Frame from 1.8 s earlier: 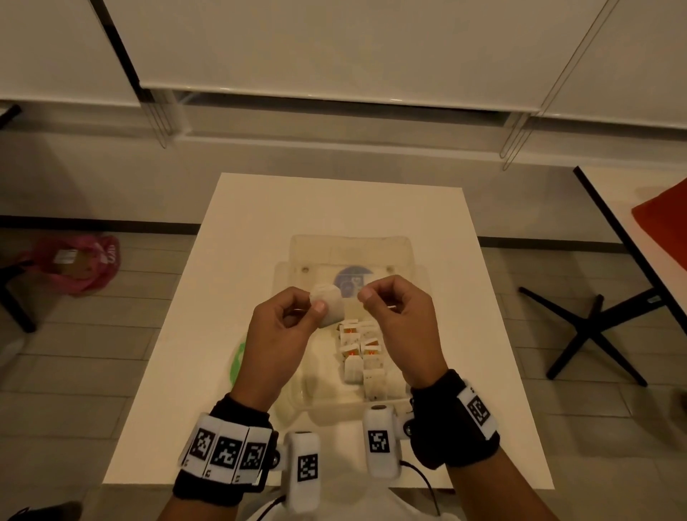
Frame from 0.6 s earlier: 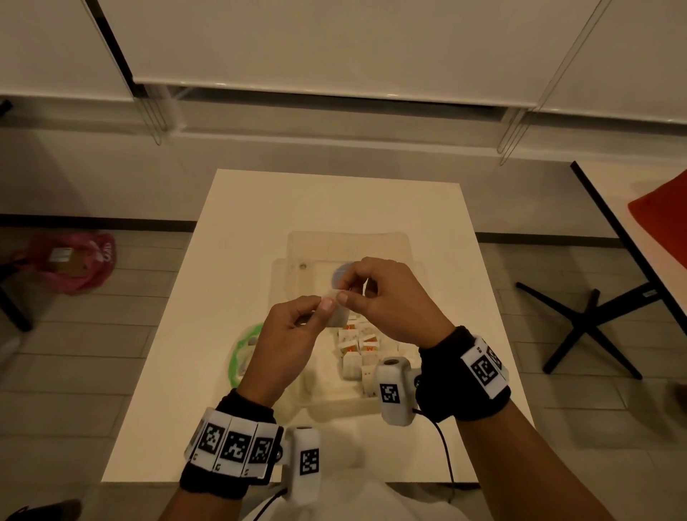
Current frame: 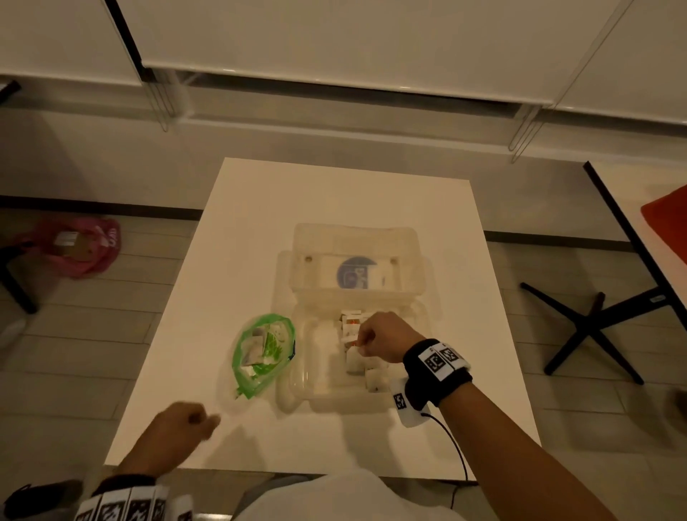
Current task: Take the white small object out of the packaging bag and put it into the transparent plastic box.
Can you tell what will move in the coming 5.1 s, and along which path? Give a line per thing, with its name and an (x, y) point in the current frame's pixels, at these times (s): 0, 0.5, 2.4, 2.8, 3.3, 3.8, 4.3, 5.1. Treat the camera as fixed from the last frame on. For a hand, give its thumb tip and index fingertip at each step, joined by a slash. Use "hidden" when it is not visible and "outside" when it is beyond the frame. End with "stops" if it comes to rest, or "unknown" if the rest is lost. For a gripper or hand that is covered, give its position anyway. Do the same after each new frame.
small white tea bag: hidden hidden hidden (282, 313) (289, 325) (295, 329) (306, 329) (313, 327)

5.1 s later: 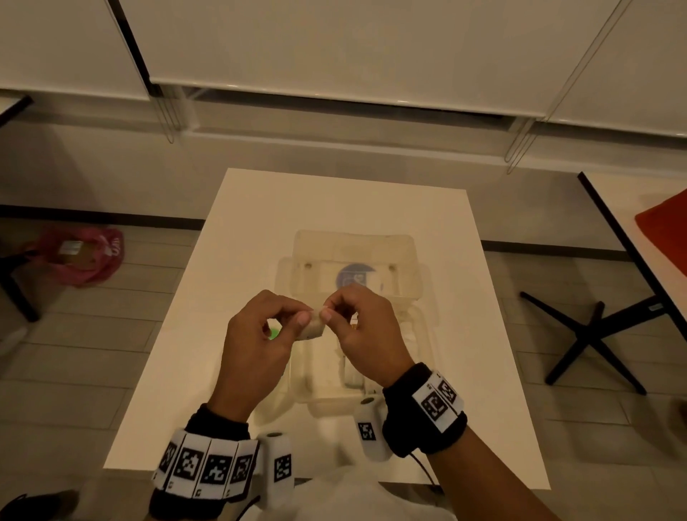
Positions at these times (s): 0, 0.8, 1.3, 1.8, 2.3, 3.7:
small white tea bag: (311, 327) (313, 332) (324, 327) (327, 320) (324, 325) hidden
left hand: (305, 316)/(310, 315) (304, 318)/(318, 328) (312, 325)/(312, 332) (316, 320)/(313, 320) (316, 316)/(313, 318) unknown
right hand: (324, 312)/(326, 315) (321, 317)/(319, 318) (332, 297)/(329, 300) (330, 307)/(330, 309) (331, 311)/(332, 312) unknown

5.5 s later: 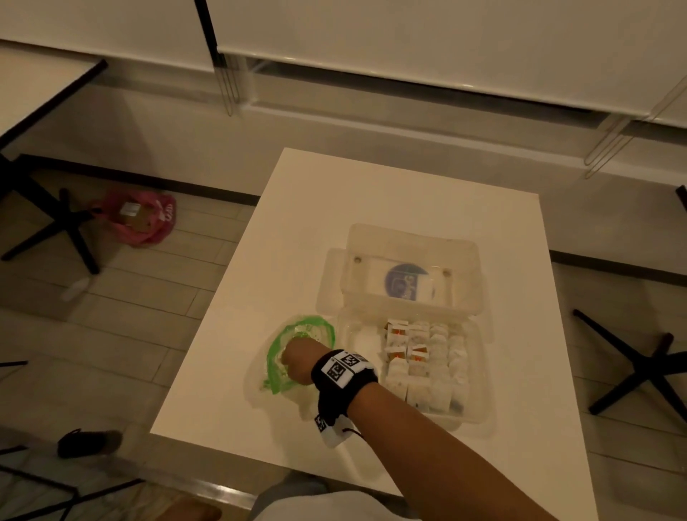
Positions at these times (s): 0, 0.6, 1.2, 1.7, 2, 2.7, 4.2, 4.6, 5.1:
clear zip bag with green print: (294, 346) (303, 363) (379, 404) stops
small white tea bag with orange tag: hidden (320, 341) (372, 344) (375, 345) (381, 334) (371, 311) (378, 324) (378, 327) (377, 330)

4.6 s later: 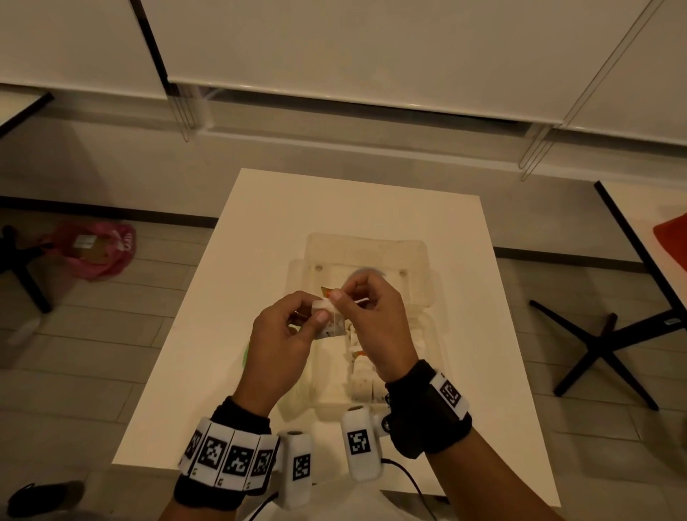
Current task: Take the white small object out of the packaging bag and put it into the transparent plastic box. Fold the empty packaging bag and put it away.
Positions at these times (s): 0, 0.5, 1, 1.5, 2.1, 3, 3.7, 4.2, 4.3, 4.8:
small white tea bag with orange tag: (328, 319) (327, 321) (328, 315) (327, 318) (339, 302) (355, 308) (364, 357) (362, 387) stops
left hand: (324, 312)/(329, 311) (326, 312)/(319, 310) (337, 327)/(330, 309) (323, 304)/(325, 302) (330, 295)/(327, 286) (350, 301)/(350, 299) (282, 390)/(272, 401) (238, 413)/(225, 435) (237, 383)/(227, 403) (264, 359)/(246, 365)
right hand: (335, 291)/(341, 293) (331, 303)/(330, 307) (333, 292)/(335, 304) (332, 295)/(343, 292) (348, 283)/(344, 280) (358, 296)/(362, 299) (368, 355)/(371, 351) (370, 383)/(366, 382) (372, 380)/(367, 379) (372, 380)/(372, 381)

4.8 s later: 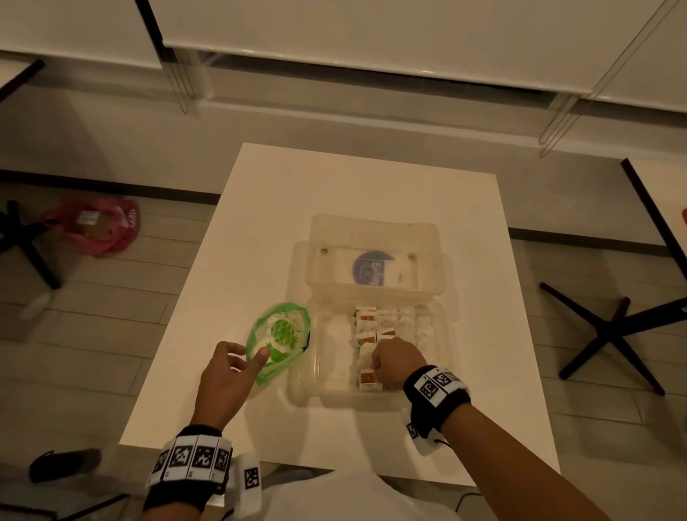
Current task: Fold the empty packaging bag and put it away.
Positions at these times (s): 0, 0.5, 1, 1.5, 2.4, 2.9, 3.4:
clear zip bag with green print: (279, 339) (275, 331) (298, 311) (317, 301) (348, 396) (362, 330) (320, 336)
left hand: (266, 348)/(248, 353) (248, 343)/(243, 354) (277, 316)/(267, 325) (312, 324)/(314, 279) (310, 387)/(334, 304) (328, 306)/(313, 273) (316, 291)/(295, 254)
right hand: (377, 368)/(378, 369) (380, 335)/(375, 338) (317, 342)/(317, 332) (337, 303)/(353, 302) (367, 347)/(350, 272) (411, 273)/(402, 288) (324, 320)/(345, 287)

